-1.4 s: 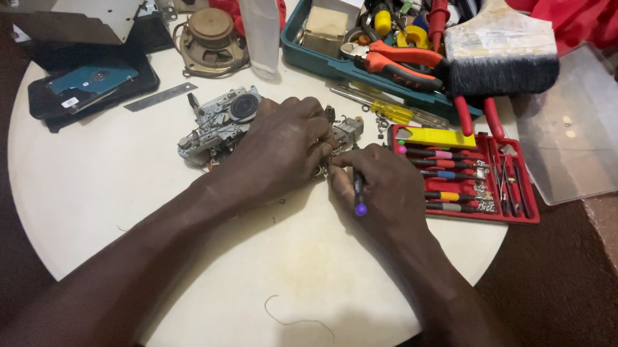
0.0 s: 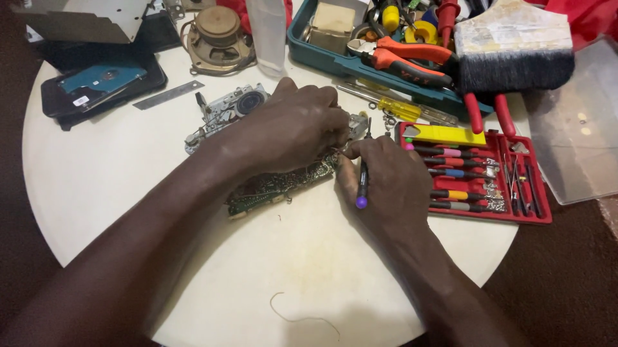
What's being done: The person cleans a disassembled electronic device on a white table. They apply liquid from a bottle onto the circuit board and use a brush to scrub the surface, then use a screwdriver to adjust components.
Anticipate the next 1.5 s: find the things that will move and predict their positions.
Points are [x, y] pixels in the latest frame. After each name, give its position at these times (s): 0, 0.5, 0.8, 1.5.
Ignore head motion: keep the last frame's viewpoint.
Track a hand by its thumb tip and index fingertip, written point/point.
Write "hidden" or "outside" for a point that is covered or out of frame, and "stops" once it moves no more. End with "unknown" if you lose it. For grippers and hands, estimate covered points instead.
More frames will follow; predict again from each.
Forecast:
precision screwdriver with purple cap: [363, 179] [358, 178] [365, 178] [382, 176]
left hand: [343, 141]/[331, 148] [332, 146]/[333, 151] [338, 135]/[329, 136] [321, 107]/[313, 117]
right hand: [349, 158]/[353, 159] [342, 155]/[346, 152] [352, 160]/[350, 155] [370, 157]/[365, 144]

